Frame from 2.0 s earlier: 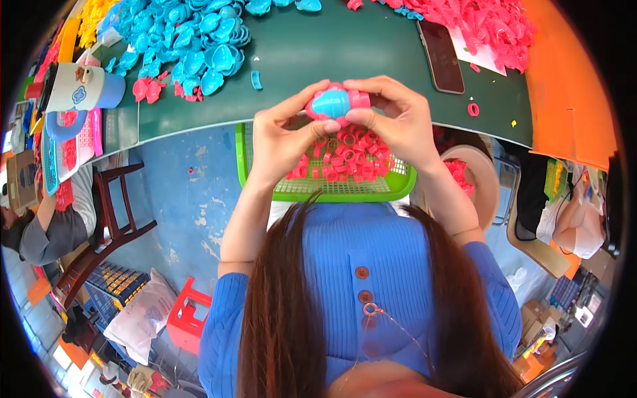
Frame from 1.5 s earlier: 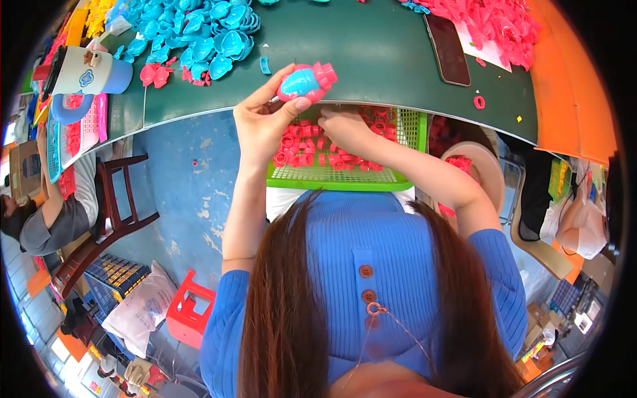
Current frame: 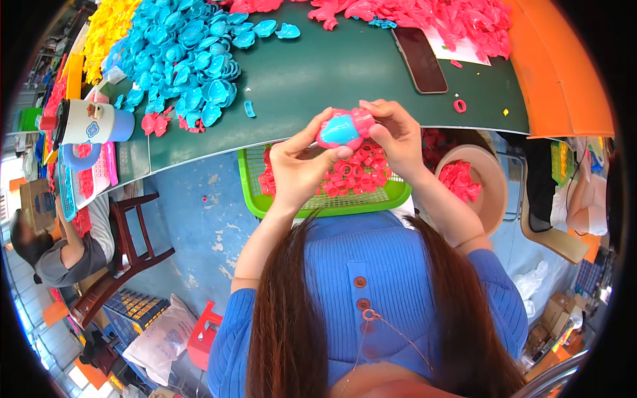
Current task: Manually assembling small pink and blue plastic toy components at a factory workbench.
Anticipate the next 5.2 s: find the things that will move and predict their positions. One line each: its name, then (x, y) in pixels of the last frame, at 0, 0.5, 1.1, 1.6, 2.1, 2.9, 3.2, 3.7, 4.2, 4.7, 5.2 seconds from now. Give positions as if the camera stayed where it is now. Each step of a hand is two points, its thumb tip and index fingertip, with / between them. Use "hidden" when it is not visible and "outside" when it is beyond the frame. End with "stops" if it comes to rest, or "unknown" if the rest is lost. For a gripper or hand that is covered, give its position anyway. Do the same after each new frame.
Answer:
pink and blue plastic toy: (343, 129) (439, 169) hidden hidden hidden hidden hidden hidden hidden hidden hidden
pink toy half shell with metal pin: hidden hidden hidden hidden hidden hidden hidden hidden hidden (460, 52) (359, 87)
left hand: (348, 153)/(329, 113) (426, 180)/(424, 144) (543, 114)/(566, 202) unknown
right hand: (373, 127)/(364, 115) (451, 163)/(452, 160) (431, 162)/(438, 167) unknown

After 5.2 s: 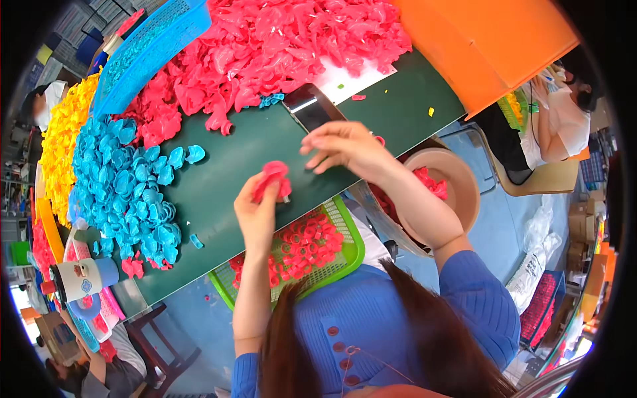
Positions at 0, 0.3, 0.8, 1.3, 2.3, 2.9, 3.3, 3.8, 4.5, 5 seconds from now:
pink toy half shell with metal pin: (273, 182) (236, 220) (191, 269) (163, 292) (221, 236) (222, 243) (223, 243) (221, 246) (199, 243) (213, 239)
small blue toothed strip: hidden hidden hidden hidden (253, 183) (224, 220) (222, 220) (219, 230) (210, 233) (231, 240)
blue plastic belly shell: (195, 154) (195, 154) (195, 154) (195, 154) (195, 154) (195, 154) (195, 154) (195, 154) (202, 150) (197, 225)
small pink plastic strip: (358, 98) (357, 96) (158, 229) hidden hidden hidden hidden hidden hidden hidden
left hand: (275, 183)/(273, 169) (235, 217)/(235, 199) (175, 274)/(176, 250) (152, 305)/(146, 283) (230, 240)/(206, 228) (238, 246)/(202, 233) (241, 244)/(203, 234) (237, 245)/(207, 240) (200, 251)/(189, 235) (207, 248)/(206, 233)
right hand: (320, 138)/(308, 140) (362, 96)/(360, 91) (168, 222)/(172, 220) (177, 183)/(177, 177) (254, 181)/(244, 179) (230, 222)/(224, 215) (230, 224)/(225, 217) (241, 233)/(221, 229) (202, 145)/(202, 135) (203, 213)/(198, 207)

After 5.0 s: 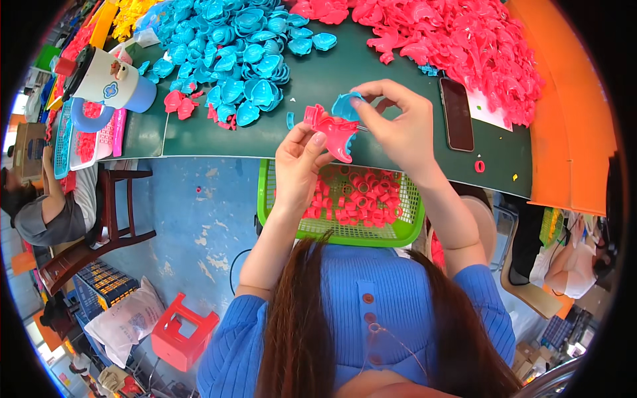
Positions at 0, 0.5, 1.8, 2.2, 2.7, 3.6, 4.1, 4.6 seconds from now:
pink toy half shell with metal pin: (331, 131) (328, 138) (327, 129) (310, 126) (312, 125) (341, 139) (341, 142) (344, 131)
small blue toothed strip: (349, 145) (345, 152) (337, 147) (328, 145) (317, 142) (337, 137) (341, 139) (345, 126)
blue plastic belly shell: (346, 106) (334, 117) (340, 118) (327, 118) (331, 124) hidden hidden hidden
plain pink toy half shell: (383, 47) (383, 47) (383, 47) (383, 47) (388, 35) (359, 126) (358, 128) (360, 123)
left hand: (321, 135)/(323, 122) (316, 134)/(318, 127) (339, 162)/(316, 110) (315, 152)/(300, 112) (301, 145)/(304, 115) (308, 120)/(341, 123) (315, 122)/(343, 126) (336, 134)/(345, 120)
right hand: (360, 101)/(357, 93) (346, 118)/(346, 112) (346, 118)/(352, 117) (341, 114)/(348, 115) (394, 42)/(395, 33) (373, 140)/(368, 106) (364, 143)/(360, 112) (363, 136)/(361, 110)

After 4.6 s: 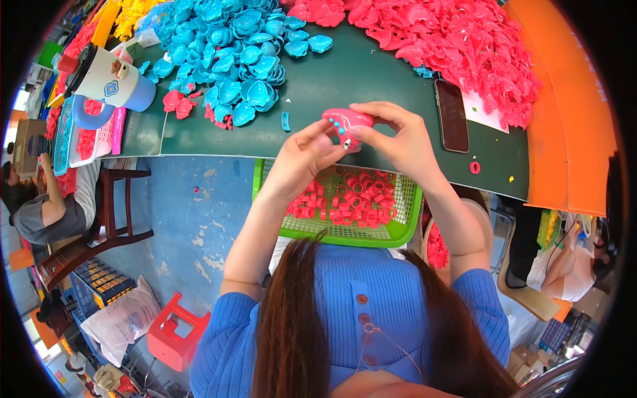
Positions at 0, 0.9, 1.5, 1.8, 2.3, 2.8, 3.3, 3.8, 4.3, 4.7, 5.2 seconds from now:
pink toy half shell with metal pin: (336, 130) (334, 121) (340, 125) (342, 127) (345, 133) (345, 138) (349, 142) (351, 143) (354, 148) (351, 142) (357, 145)
small blue toothed strip: (337, 125) (333, 109) (340, 113) hidden hidden hidden hidden hidden hidden hidden hidden
blue plastic belly shell: hidden (348, 140) (352, 144) (352, 138) (354, 129) (351, 126) (356, 130) (358, 133) (361, 135) (346, 129) (360, 129)
plain pink toy half shell: (352, 122) (350, 122) (357, 126) (368, 131) (374, 130) (371, 134) (375, 138) (377, 141) (392, 142) (398, 124) (402, 119)
left hand: (329, 134)/(338, 121) (339, 138)/(330, 112) (340, 138)/(336, 117) (336, 133)/(340, 121) (353, 155)/(328, 108) (358, 162)/(332, 111) (361, 168)/(339, 116) (363, 172)/(343, 115) (363, 172)/(343, 116) (353, 166)/(327, 112) (358, 152)/(354, 120)
right hand: (355, 136)/(353, 110) (359, 144)/(350, 108) (364, 156)/(358, 112) (357, 167)/(361, 110) (362, 161)/(369, 107) (367, 163)/(369, 114) (365, 166)/(372, 117) (367, 171)/(376, 119) (392, 163)/(389, 116) (398, 140)/(400, 109) (372, 135)/(364, 121)

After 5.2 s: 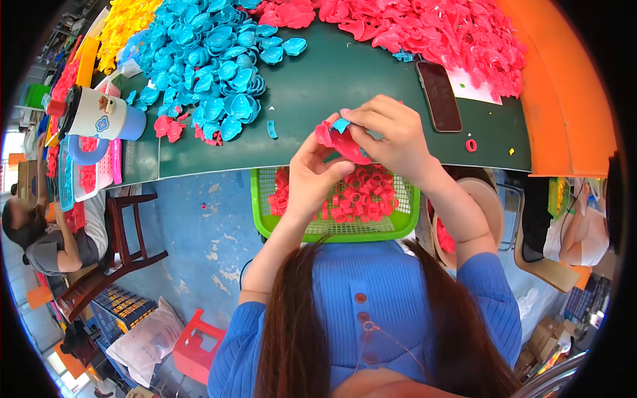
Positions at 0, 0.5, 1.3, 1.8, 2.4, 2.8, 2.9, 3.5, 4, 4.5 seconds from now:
pink toy half shell with metal pin: (341, 142) (336, 144) (336, 137) (315, 128) (312, 132) (314, 139) (315, 143) (318, 150) (313, 139) (315, 124)
small blue toothed strip: hidden (351, 158) (349, 149) (327, 141) (317, 146) (312, 149) (314, 148) (320, 153) (317, 142) (315, 116)
blue plastic belly shell: (341, 125) (340, 130) (340, 122) (329, 122) (331, 131) (335, 142) (337, 150) hidden hidden (336, 144)
plain pink toy half shell: (385, 108) (388, 102) (388, 102) (381, 111) (374, 113) (369, 106) (348, 132) (332, 143) (332, 137) (328, 123)
left hand: (343, 149)/(336, 117) (343, 155)/(339, 127) (353, 162)/(317, 105) (327, 147)/(301, 106) (306, 148)/(308, 113) (287, 140)/(323, 120) (288, 137)/(326, 125) (298, 137)/(336, 133) (295, 128)/(331, 129) (326, 146)/(313, 114)
right hand: (355, 129)/(343, 117) (354, 132)/(345, 123) (351, 121)/(348, 110) (390, 126)/(385, 105) (380, 121)/(373, 101) (366, 130)/(366, 97) (354, 155)/(345, 112) (339, 171)/(324, 130) (335, 162)/(323, 122) (342, 134)/(326, 106)

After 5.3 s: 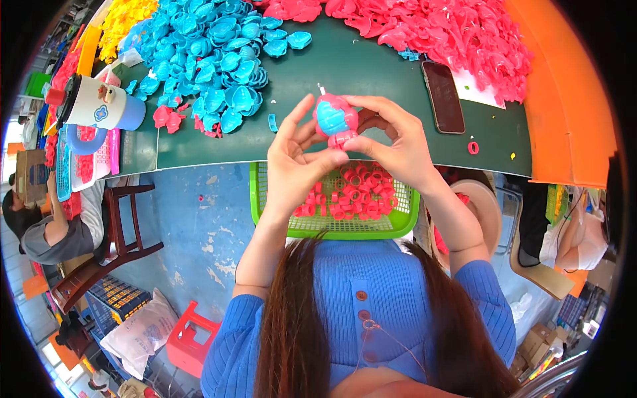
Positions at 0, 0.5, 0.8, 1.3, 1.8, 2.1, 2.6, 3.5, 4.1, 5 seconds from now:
pink toy half shell with metal pin: (323, 123) (325, 134) (328, 139) (331, 142) (346, 150) (340, 167) (342, 185) (329, 147) (337, 150) (345, 151)
blue plastic belly shell: (330, 118) (331, 124) (335, 126) (338, 130) (351, 141) (343, 154) (348, 172) (335, 139) (343, 141) (350, 141)
plain pink toy half shell: (347, 116) (350, 128) (354, 131) (356, 134) (354, 125) (348, 135) (353, 151) (353, 138) (362, 141) (367, 147)
left hand: (344, 148)/(320, 101) (343, 163)/(314, 102) (345, 164)/(319, 107) (349, 167)/(318, 109) (343, 157)/(321, 111) (346, 181)/(332, 131) (348, 196)/(331, 147) (347, 173)/(315, 120) (351, 174)/(328, 119) (349, 168)/(341, 120)
right hand: (349, 146)/(346, 99) (355, 167)/(347, 114) (357, 165)/(353, 117) (352, 163)/(353, 115) (349, 166)/(356, 116) (352, 175)/(351, 130) (356, 194)/(355, 144) (353, 178)/(351, 125) (364, 179)/(357, 123) (367, 171)/(365, 127)

